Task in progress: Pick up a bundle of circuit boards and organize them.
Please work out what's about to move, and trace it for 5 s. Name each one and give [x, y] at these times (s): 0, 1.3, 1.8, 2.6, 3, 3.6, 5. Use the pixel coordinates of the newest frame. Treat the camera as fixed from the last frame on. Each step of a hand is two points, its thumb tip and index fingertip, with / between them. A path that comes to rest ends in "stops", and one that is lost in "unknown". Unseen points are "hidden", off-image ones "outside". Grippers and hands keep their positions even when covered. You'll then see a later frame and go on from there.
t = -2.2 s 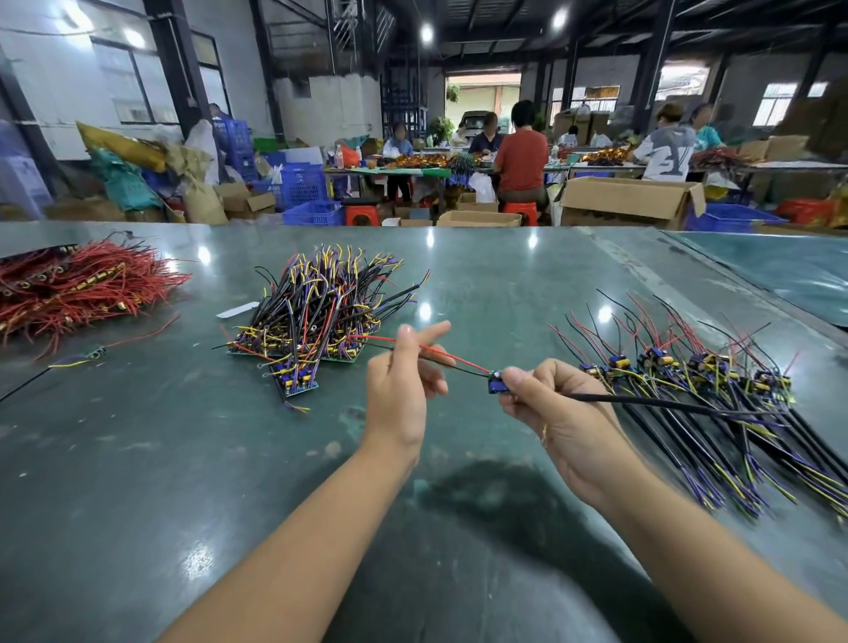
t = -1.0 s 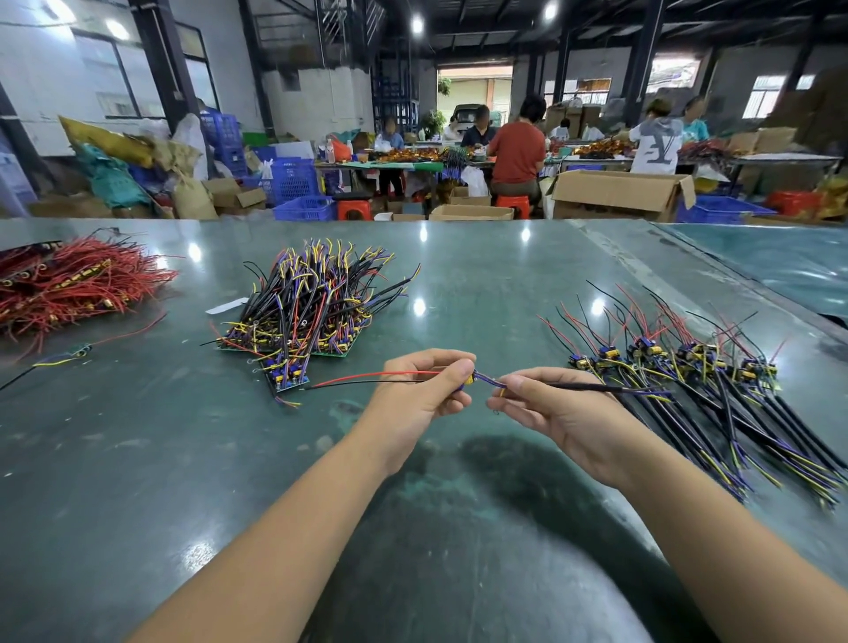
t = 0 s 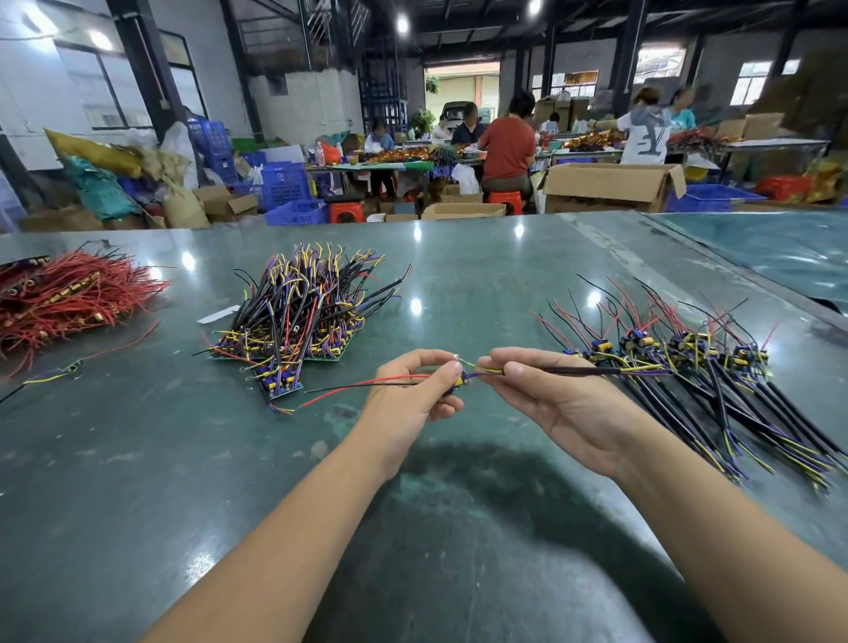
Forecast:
small circuit board with wires: [456, 379] [448, 383] [418, 367] [420, 365] [411, 366] [461, 361] [601, 350]
left hand: [457, 366]/[459, 361] [457, 381]/[460, 378] [434, 363]/[433, 356] [431, 358]/[436, 351] [434, 363]/[435, 356] [452, 369]/[461, 341] [291, 379]/[259, 370]
right hand: [509, 372]/[490, 358] [485, 381]/[489, 371] [565, 348]/[532, 348] [580, 323]/[554, 337] [525, 337]/[506, 342] [510, 355]/[512, 379] [608, 354]/[602, 343]

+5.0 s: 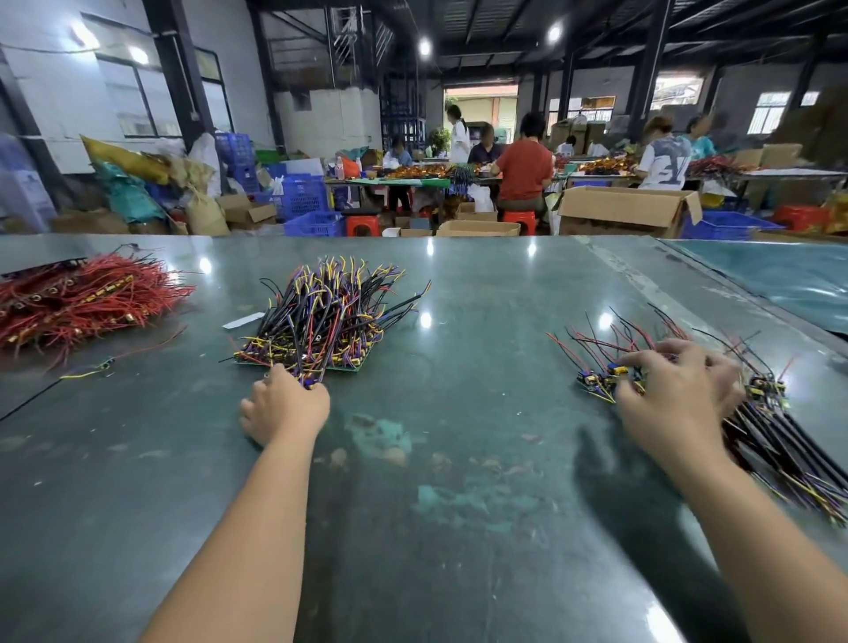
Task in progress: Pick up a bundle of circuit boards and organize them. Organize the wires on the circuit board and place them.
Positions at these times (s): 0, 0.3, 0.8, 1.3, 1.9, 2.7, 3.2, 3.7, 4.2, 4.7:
small green-backed circuit board with wires: [303, 374] [326, 381] [474, 395] [506, 380] [502, 410] [494, 405] [494, 401] [486, 402] stops
small circuit board with wires: [307, 379] [332, 386] [478, 398] [516, 387] [515, 418] [517, 412] [517, 413] [509, 412] stops
small circuit board with wires: [311, 384] [336, 393] [479, 405] [525, 396] [525, 429] [533, 422] [532, 428] [524, 425] stops
left hand: [313, 386]/[283, 376] [325, 383]/[315, 380] [467, 375]/[459, 370] [503, 410]/[516, 408] [493, 404]/[491, 374] [493, 408]/[502, 398] [509, 423]/[497, 394] [495, 413]/[503, 405] [500, 418]/[511, 416] [493, 415]/[505, 409]
right hand: [624, 376]/[619, 366] [563, 397]/[550, 392] [498, 392]/[484, 397] [521, 386]/[526, 371] [510, 399]/[502, 385] [519, 392]/[509, 398] [505, 404]/[507, 404] [510, 400]/[505, 405] [521, 403]/[506, 405] [524, 404]/[505, 403]

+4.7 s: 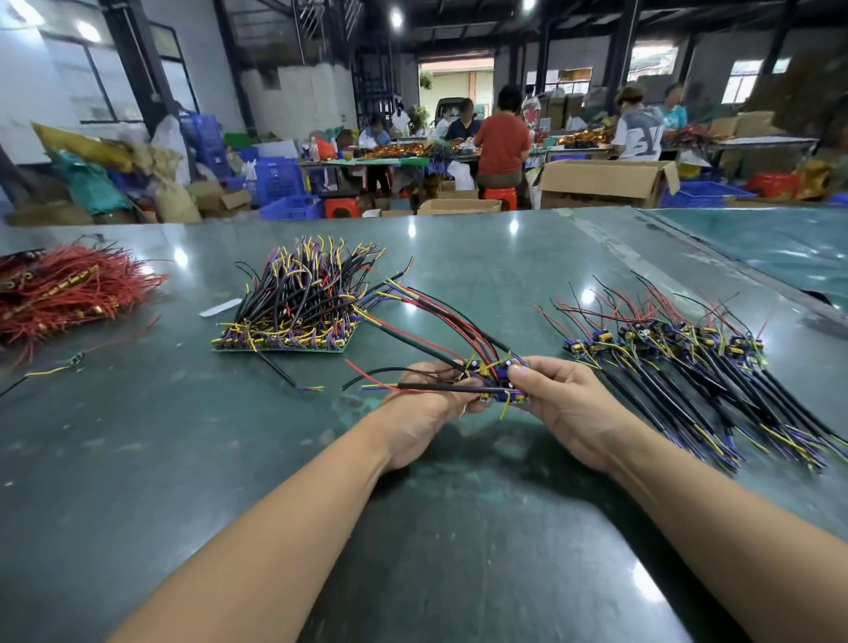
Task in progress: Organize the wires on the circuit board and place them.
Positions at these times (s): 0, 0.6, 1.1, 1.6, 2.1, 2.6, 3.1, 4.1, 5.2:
small green-backed circuit board with wires: [474, 370] [395, 329] [327, 339] stops
small circuit board with wires: [500, 377] [524, 360] [513, 366] [497, 372] [482, 387] [469, 366] [398, 326] [431, 332] [475, 377]
small circuit board with wires: [514, 394] [535, 375] [532, 374] [518, 385] [504, 384] [506, 375] [498, 401] [506, 414] [506, 414]
left hand: [482, 386]/[494, 379] [393, 326]/[402, 329] [452, 349]/[467, 351] [498, 382]/[494, 354] [484, 382]/[493, 378] [470, 360]/[483, 356] [398, 330]/[396, 328] [439, 334]/[432, 319] [474, 353]/[479, 363]
right hand: [512, 373]/[493, 373] [526, 350]/[516, 357] [508, 349]/[495, 357] [488, 368]/[500, 377] [490, 391]/[488, 382] [502, 374]/[491, 365] [487, 386]/[473, 366] [480, 343]/[464, 350] [474, 370]/[462, 373]

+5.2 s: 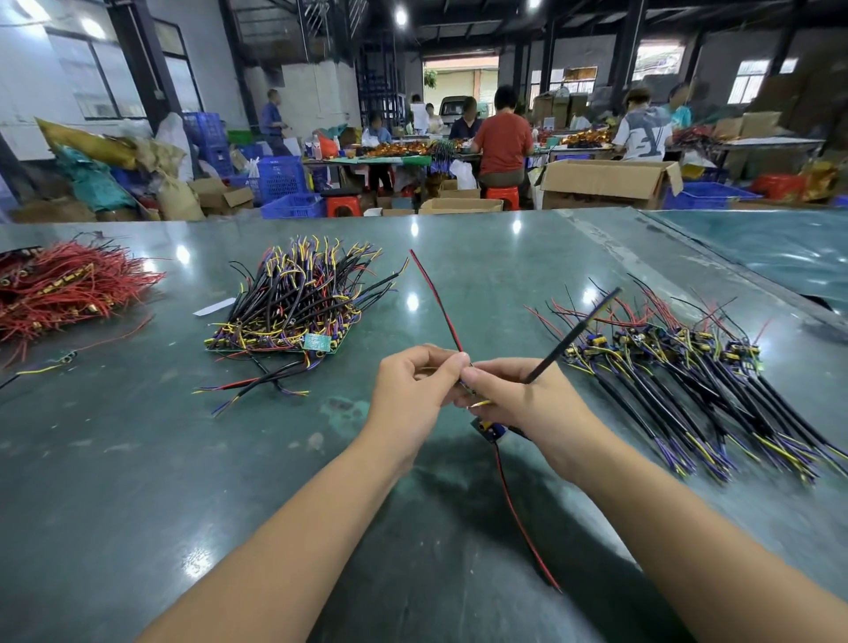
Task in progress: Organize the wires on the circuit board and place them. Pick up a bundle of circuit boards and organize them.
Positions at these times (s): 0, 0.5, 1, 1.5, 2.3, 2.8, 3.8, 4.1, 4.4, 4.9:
small circuit board with wires: [464, 382] [468, 388] [458, 405] [466, 378] [451, 363] [458, 358] [427, 365] [429, 364] [415, 364] [430, 353]
left hand: [464, 357]/[468, 368] [469, 352]/[453, 377] [369, 304]/[396, 333] [462, 348]/[470, 354] [448, 348]/[457, 348] [461, 346]/[468, 345] [457, 377]/[446, 357] [457, 376]/[448, 355] [443, 370]/[433, 354] [452, 363]/[445, 330]
right hand: [462, 375]/[451, 378] [468, 383]/[466, 387] [462, 410]/[459, 408] [474, 382]/[465, 383] [483, 380]/[485, 376] [489, 353]/[500, 354] [556, 323]/[530, 325] [602, 327]/[572, 336] [590, 302]/[594, 299] [489, 360]/[475, 352]

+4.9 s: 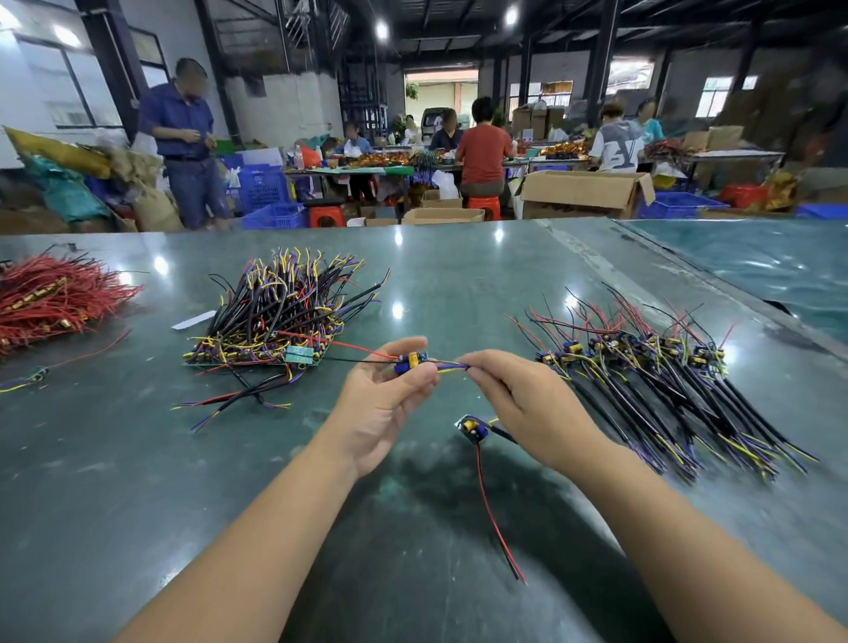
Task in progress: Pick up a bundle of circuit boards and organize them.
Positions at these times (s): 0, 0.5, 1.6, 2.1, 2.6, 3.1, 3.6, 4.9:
small circuit board with wires: [411, 363] [653, 338] hidden hidden hidden hidden hidden hidden
small circuit board with wires: [473, 428] [473, 428] [440, 407] [389, 347] [476, 381] [447, 395] [451, 394] [448, 404]
left hand: [432, 373]/[426, 341] [412, 354]/[406, 333] [455, 412]/[448, 406] [400, 342]/[386, 342] [429, 367]/[442, 368] [439, 376]/[450, 380] [440, 377]/[452, 369] [348, 321]/[370, 351]
right hand: [468, 369]/[455, 361] [682, 345]/[675, 344] [458, 396]/[454, 381] [433, 379]/[416, 379] [479, 358]/[471, 388] [455, 383]/[457, 386] [452, 390]/[488, 397] [448, 396]/[492, 399]

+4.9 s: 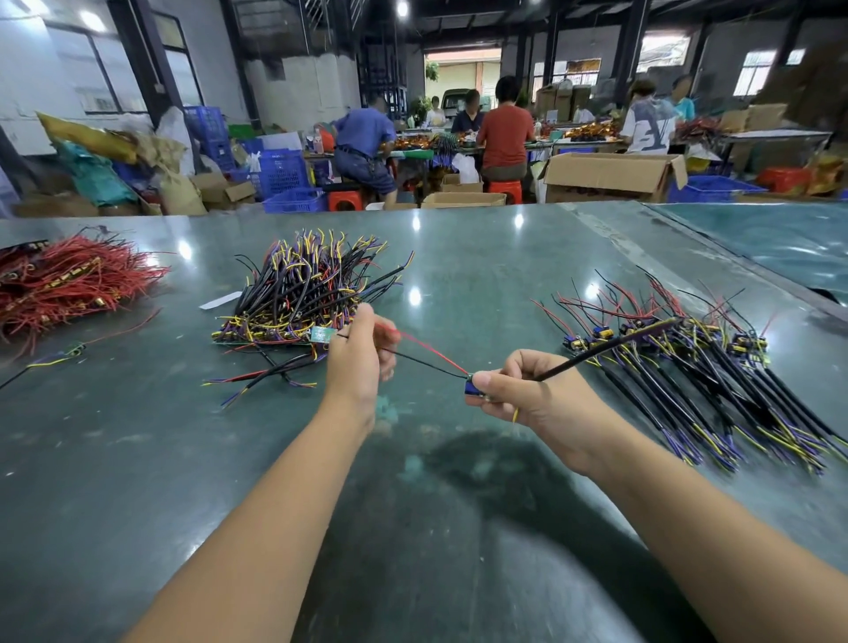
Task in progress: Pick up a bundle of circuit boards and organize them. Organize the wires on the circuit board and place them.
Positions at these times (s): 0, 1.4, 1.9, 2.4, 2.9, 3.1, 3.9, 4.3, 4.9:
small circuit board with wires: [477, 386] [451, 367] [452, 365] [439, 352] [430, 349] [426, 348] [434, 350] [425, 352] [424, 364]
left hand: [374, 302]/[397, 332] [482, 368]/[478, 364] [477, 373]/[480, 357] [466, 365]/[467, 347] [451, 358]/[451, 339] [447, 357]/[447, 339] [448, 361]/[455, 343] [445, 361]/[447, 343] [439, 378]/[450, 361]
right hand: [475, 379]/[522, 383] [492, 366]/[494, 356] [494, 371]/[504, 358] [530, 330]/[522, 334] [572, 323]/[550, 315] [563, 325]/[543, 311] [567, 327]/[563, 321] [533, 341]/[517, 311] [495, 377]/[482, 376]

